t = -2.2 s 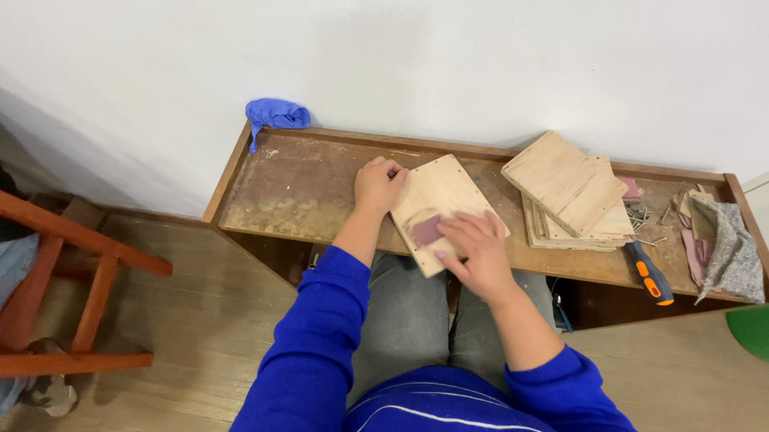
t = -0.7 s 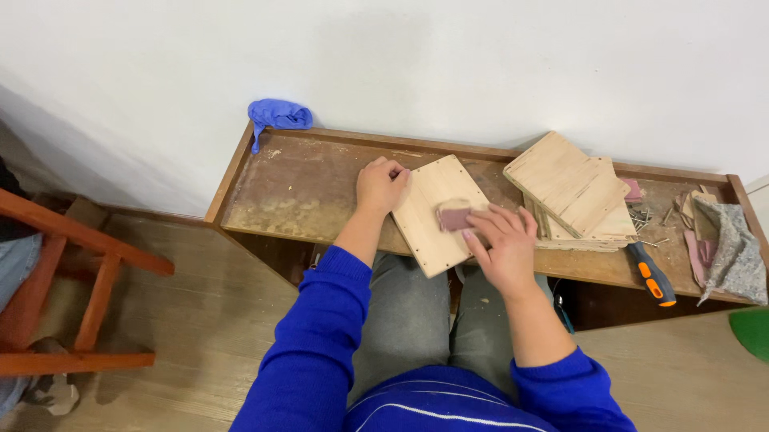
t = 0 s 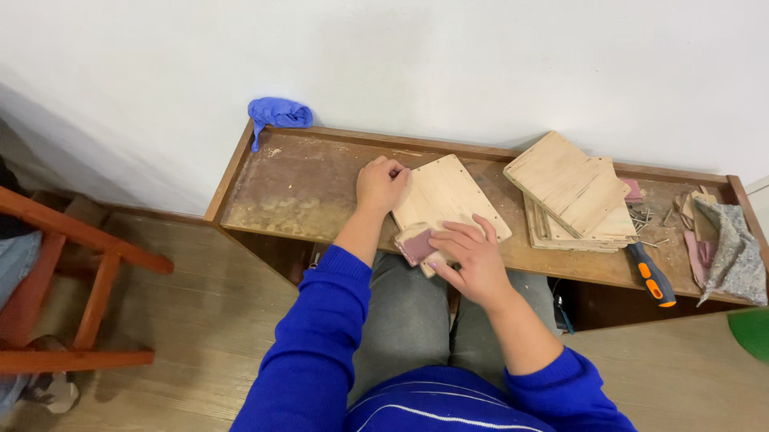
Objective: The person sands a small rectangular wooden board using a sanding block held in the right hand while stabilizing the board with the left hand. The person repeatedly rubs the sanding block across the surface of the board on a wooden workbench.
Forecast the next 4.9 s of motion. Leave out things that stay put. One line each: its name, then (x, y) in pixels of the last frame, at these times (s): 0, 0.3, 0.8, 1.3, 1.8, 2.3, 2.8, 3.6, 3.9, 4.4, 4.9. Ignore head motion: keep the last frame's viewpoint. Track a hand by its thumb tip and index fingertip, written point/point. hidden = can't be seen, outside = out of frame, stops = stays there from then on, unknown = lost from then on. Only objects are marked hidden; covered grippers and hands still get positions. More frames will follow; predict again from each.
purple sandpaper sanding block: (419, 245) (444, 213) (423, 235) (436, 247) (454, 219) (437, 220) (440, 216) (431, 221) (450, 203) (429, 220) (438, 227)
right hand: (429, 261)/(432, 237) (451, 240)/(462, 213) (434, 256)/(439, 227) (450, 248)/(444, 238) (465, 230)/(465, 228) (450, 241)/(456, 221) (451, 244)/(452, 225) (446, 248)/(446, 226) (459, 234)/(464, 217) (446, 247)/(447, 225) (452, 249)/(450, 240)

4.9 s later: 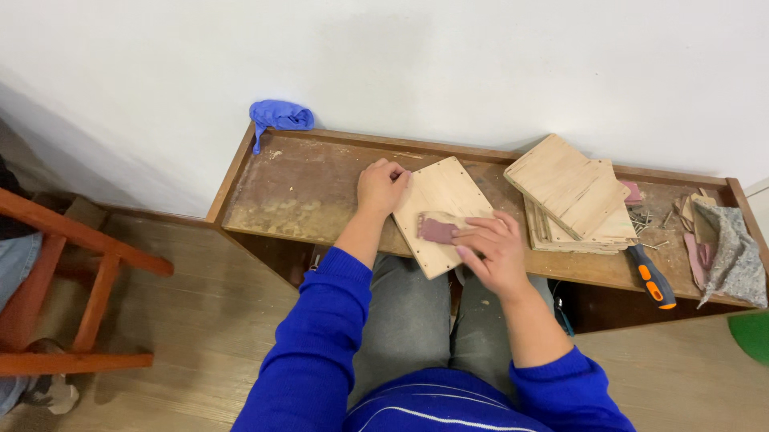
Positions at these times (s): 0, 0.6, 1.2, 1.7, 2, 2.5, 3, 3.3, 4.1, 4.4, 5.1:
purple sandpaper sanding block: (439, 229) (448, 214) (446, 222) (447, 233) (444, 222) (445, 235) (465, 223) (440, 237) (456, 234) (439, 238) (456, 215)
right hand: (453, 251)/(450, 242) (442, 251)/(437, 233) (440, 253)/(441, 228) (443, 256)/(442, 241) (441, 252)/(448, 223) (442, 253)/(441, 242) (455, 241)/(455, 237) (439, 258)/(438, 244) (452, 246)/(450, 245) (439, 258)/(437, 238) (449, 245)/(457, 220)

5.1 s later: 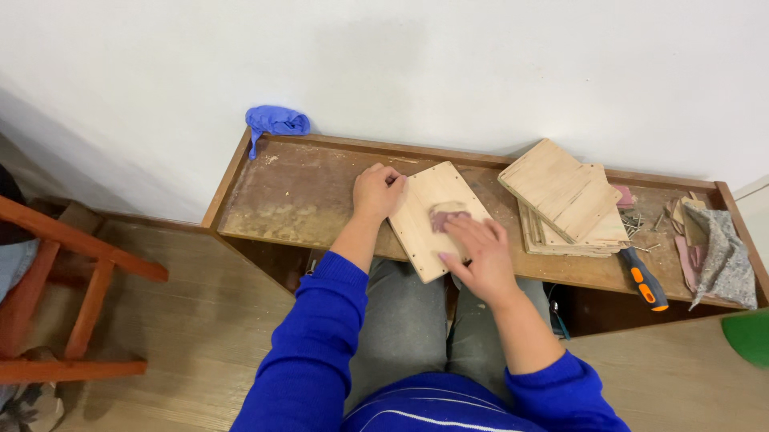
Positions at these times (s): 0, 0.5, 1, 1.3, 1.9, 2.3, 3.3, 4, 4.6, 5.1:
purple sandpaper sanding block: (451, 218) (434, 233) (454, 241) (441, 239) (452, 223) (444, 228) (440, 238) (447, 246) (439, 241) (444, 247)
right hand: (444, 248)/(452, 224) (437, 257)/(437, 237) (460, 244)/(453, 249) (444, 256)/(441, 243) (453, 242)/(455, 233) (445, 252)/(443, 234) (447, 254)/(440, 247) (447, 253)/(443, 254) stops

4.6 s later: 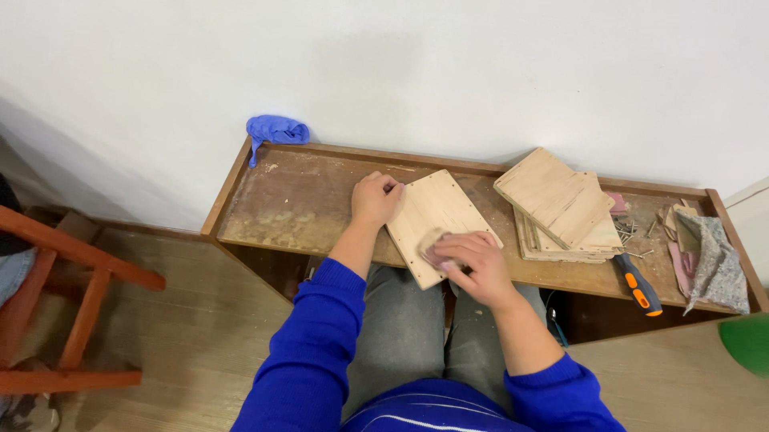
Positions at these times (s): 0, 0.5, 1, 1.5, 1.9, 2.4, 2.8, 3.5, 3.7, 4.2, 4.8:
purple sandpaper sanding block: (436, 248) (442, 255) (442, 250) (434, 238) (429, 248) (423, 244) (421, 252) (470, 212) (415, 247) (414, 246) (447, 213)
right hand: (443, 261)/(439, 260) (442, 257)/(440, 261) (445, 253)/(440, 254) (436, 262)/(438, 239) (433, 266)/(431, 246) (422, 278)/(419, 255) (422, 277)/(426, 259) (457, 240)/(467, 217) (417, 278)/(425, 246) (415, 279)/(421, 251) (428, 251)/(441, 221)

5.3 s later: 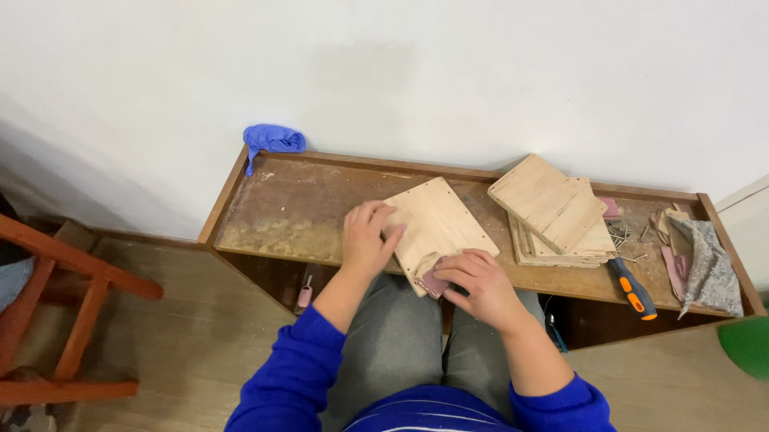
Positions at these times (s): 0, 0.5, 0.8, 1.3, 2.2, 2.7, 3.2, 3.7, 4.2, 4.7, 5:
small rectangular plywood board: (435, 235) (434, 230) (404, 190) (414, 219) (426, 207) (428, 218) (425, 221) (424, 219) (426, 223) stops
purple sandpaper sanding block: (434, 277) (516, 242) (540, 240) (428, 238) (409, 224) (412, 219) (438, 186) (389, 214) (414, 211) (445, 218) (409, 251)
left hand: (397, 224)/(391, 213) (432, 273)/(446, 252) (378, 180)/(375, 168) (377, 192)/(369, 190) (392, 178)/(384, 179) (389, 181)/(386, 189) (384, 181)/(385, 190) (379, 169)/(380, 189) (379, 170)/(380, 191) (387, 182)/(382, 197) (384, 183)/(379, 198)
right hand: (438, 293)/(435, 272) (510, 248)/(520, 240) (539, 243)/(543, 240) (430, 240)/(422, 231) (402, 257)/(415, 216) (398, 252)/(404, 220) (413, 219)/(431, 188) (378, 252)/(390, 212) (399, 245)/(405, 214) (425, 255)/(432, 221) (405, 281)/(409, 245)

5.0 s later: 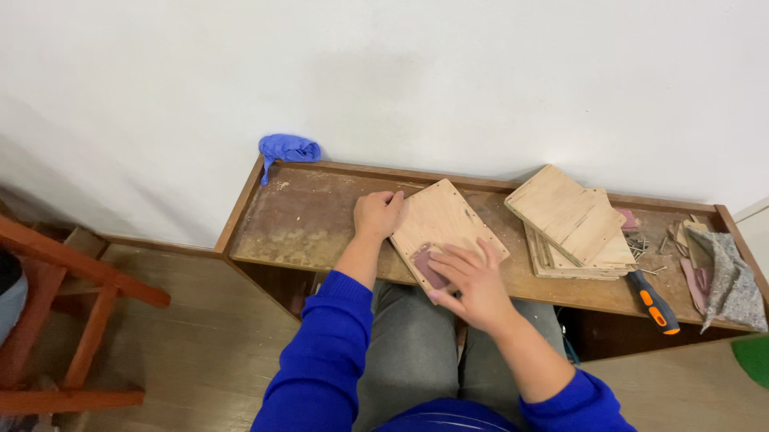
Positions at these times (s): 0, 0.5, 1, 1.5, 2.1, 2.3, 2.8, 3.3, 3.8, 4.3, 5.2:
purple sandpaper sanding block: (431, 264) (464, 249) (450, 242) (452, 262) (466, 250) (448, 257) (444, 249) (457, 236) (459, 238) (467, 238) (468, 241)
right hand: (428, 295)/(430, 258) (451, 273)/(452, 258) (451, 270)/(454, 239) (448, 267)/(455, 242) (458, 265)/(461, 248) (444, 276)/(440, 264) (442, 266)/(437, 255) (439, 277)/(445, 241) (449, 266)/(452, 237) (460, 257)/(462, 235) (459, 263)/(462, 239)

